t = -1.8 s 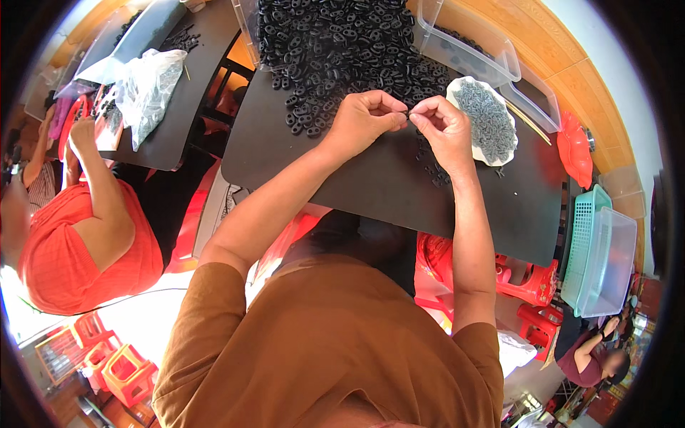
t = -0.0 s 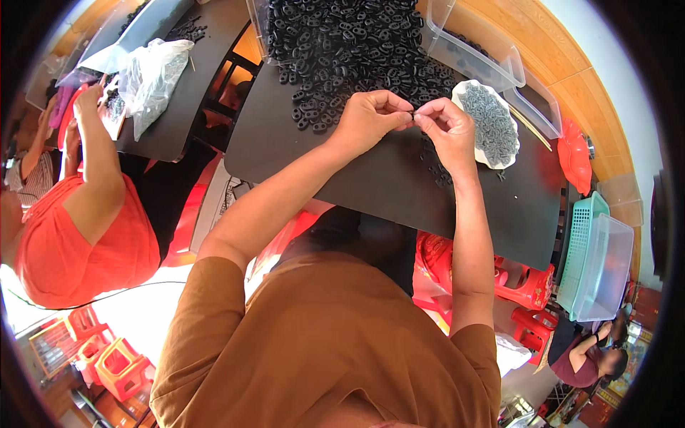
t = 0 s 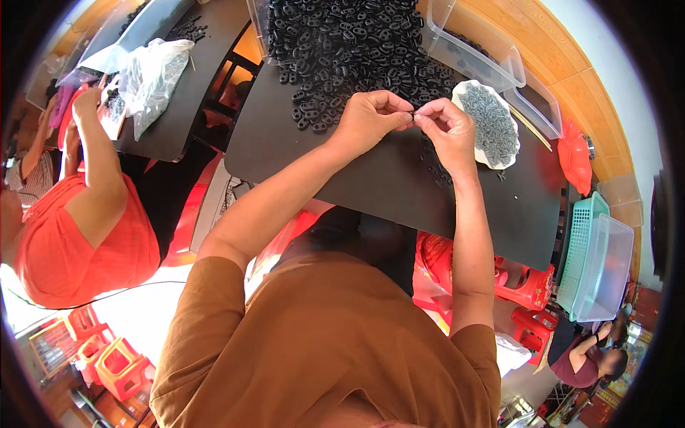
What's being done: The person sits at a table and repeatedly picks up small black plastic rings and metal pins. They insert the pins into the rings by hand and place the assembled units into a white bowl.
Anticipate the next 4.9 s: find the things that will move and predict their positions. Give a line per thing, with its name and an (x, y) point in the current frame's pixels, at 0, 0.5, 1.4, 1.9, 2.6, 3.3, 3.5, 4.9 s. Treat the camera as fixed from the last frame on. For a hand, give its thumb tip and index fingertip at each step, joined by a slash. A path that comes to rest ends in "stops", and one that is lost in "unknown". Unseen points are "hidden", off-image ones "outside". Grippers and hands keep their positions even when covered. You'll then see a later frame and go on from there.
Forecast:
small black plastic clip: (412, 113) (412, 118) (412, 113) (413, 114) (409, 115) (406, 121) (407, 120) (400, 123)
left hand: (410, 116)/(409, 110) (408, 121)/(409, 116) (407, 115)/(407, 110) (408, 116)/(409, 112) (381, 126)/(384, 116) (319, 134)/(322, 122) (318, 134)/(319, 122) (382, 121)/(384, 113)
right hand: (417, 116)/(421, 115) (417, 122)/(418, 120) (418, 115)/(421, 114) (418, 114)/(420, 114) (409, 120)/(412, 118) (407, 123)/(408, 115) (411, 124)/(410, 112) (403, 125)/(406, 122)

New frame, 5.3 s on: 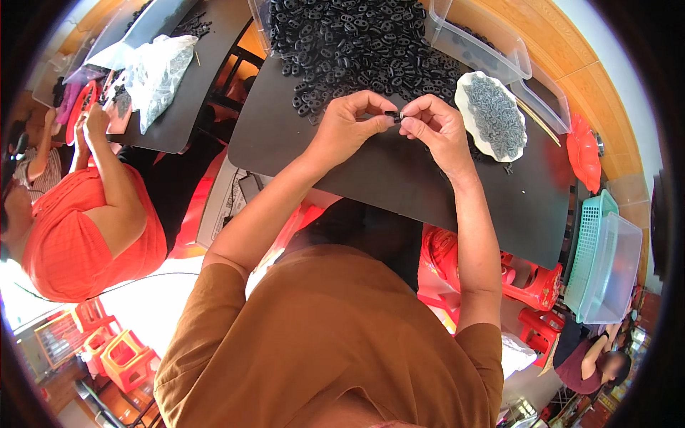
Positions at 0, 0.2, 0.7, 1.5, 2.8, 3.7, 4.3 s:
left hand: (387, 121)/(390, 111) (386, 121)/(391, 110) (389, 113)/(394, 106) (379, 109)/(381, 102) (380, 115)/(385, 105) (379, 124)/(382, 117) (379, 125)/(384, 119)
right hand: (405, 119)/(406, 116) (409, 116)/(410, 113) (413, 112)/(413, 109) (396, 124)/(398, 119) stops

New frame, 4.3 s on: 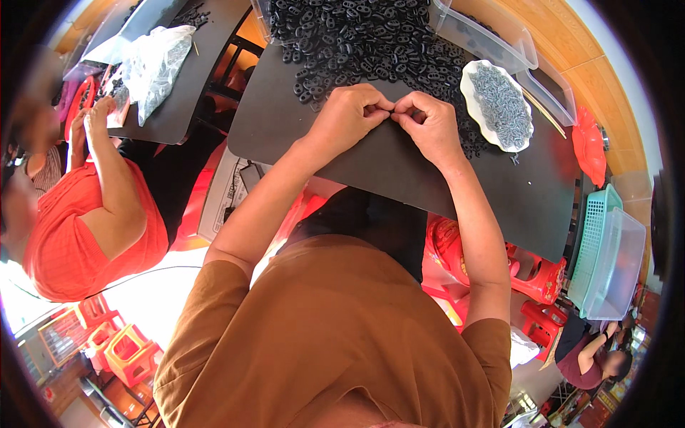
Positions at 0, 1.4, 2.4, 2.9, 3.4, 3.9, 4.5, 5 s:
small black plastic clip: (392, 111) hidden (500, 17) hidden hidden hidden hidden hidden
black oval plastic ring: (390, 111) hidden (500, 17) hidden hidden hidden hidden hidden
small metal pin: hidden hidden hidden hidden hidden hidden (493, 95) (419, 89)
left hand: (382, 112)/(388, 106) (382, 113)/(384, 109) (385, 114)/(386, 108) (408, 135)/(407, 129) (414, 124)/(415, 117) (406, 121)/(408, 120) (406, 126)/(414, 120) (406, 91)/(411, 83)
right hand: (398, 115)/(401, 111) (395, 114)/(398, 114) (502, 25)/(502, 16) (489, 109)/(490, 102) (494, 110)/(493, 104) (495, 103)/(497, 103) (496, 98)/(496, 93) (425, 94)/(423, 87)

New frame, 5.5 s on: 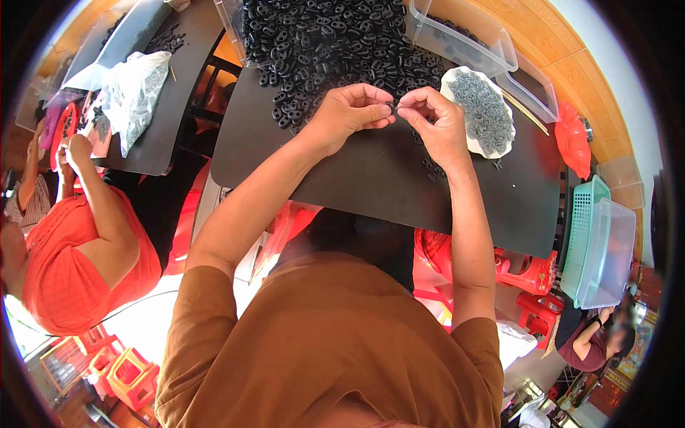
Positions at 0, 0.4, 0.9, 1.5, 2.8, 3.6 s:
small black plastic clip: (391, 106) (391, 110) (390, 108) (391, 104) (393, 107) (390, 122)
left hand: (387, 108)/(389, 101) (387, 112)/(389, 105) (387, 112)/(387, 107) (386, 106)/(386, 99) (383, 112)/(388, 102) (361, 126)/(365, 117)
right hand: (401, 110)/(403, 104) (399, 111)/(402, 105) (396, 109)/(399, 107) (398, 110)/(401, 106) (395, 114)/(396, 110) (393, 128)/(393, 120)

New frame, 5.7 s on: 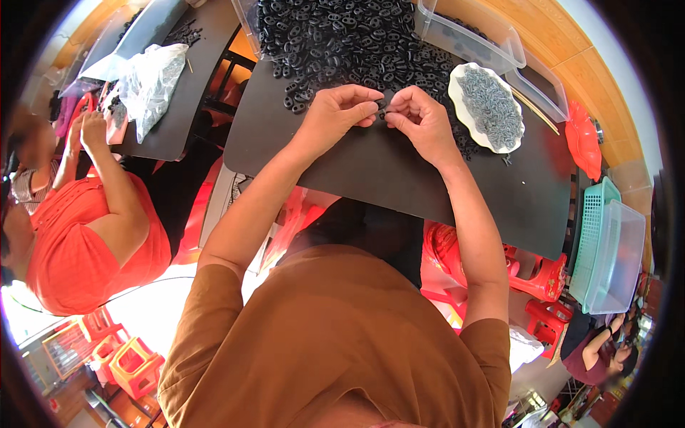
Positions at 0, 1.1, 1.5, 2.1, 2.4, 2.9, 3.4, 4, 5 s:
black oval plastic ring: (381, 104) (381, 116) (381, 118) (382, 120) hidden hidden hidden hidden hidden
left hand: (375, 106)/(379, 97) (377, 118)/(380, 112) (375, 118)/(381, 113) (376, 120)/(379, 114) (376, 122)/(379, 117) (377, 118)/(380, 110) (378, 122)/(382, 115) (433, 89)/(437, 87) (429, 87)/(430, 92)
right hand: (388, 115)/(393, 108) (387, 124)/(392, 115) (388, 124)/(391, 116) (390, 121)/(389, 117) (390, 124)/(390, 119) (427, 95)/(426, 87) (469, 98)/(468, 93) (474, 96)/(474, 95) (435, 95)/(435, 83)

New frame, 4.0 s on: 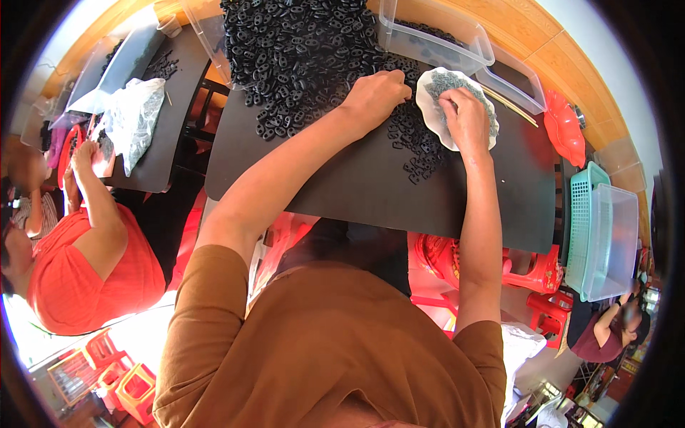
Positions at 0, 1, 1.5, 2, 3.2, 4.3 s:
small metal pin: hidden hidden (395, 99) (413, 93) (408, 99) (386, 109)
left hand: (401, 99)/(405, 97) (395, 99)/(396, 103) (364, 106)/(365, 100) (374, 105)/(375, 98) (374, 127)/(375, 124) (379, 112)/(377, 102)
right hand: (443, 101)/(444, 100) (401, 106)/(400, 94) (398, 99)/(400, 98) (414, 95)/(416, 92) (409, 99)/(411, 99) (385, 114)/(387, 110)

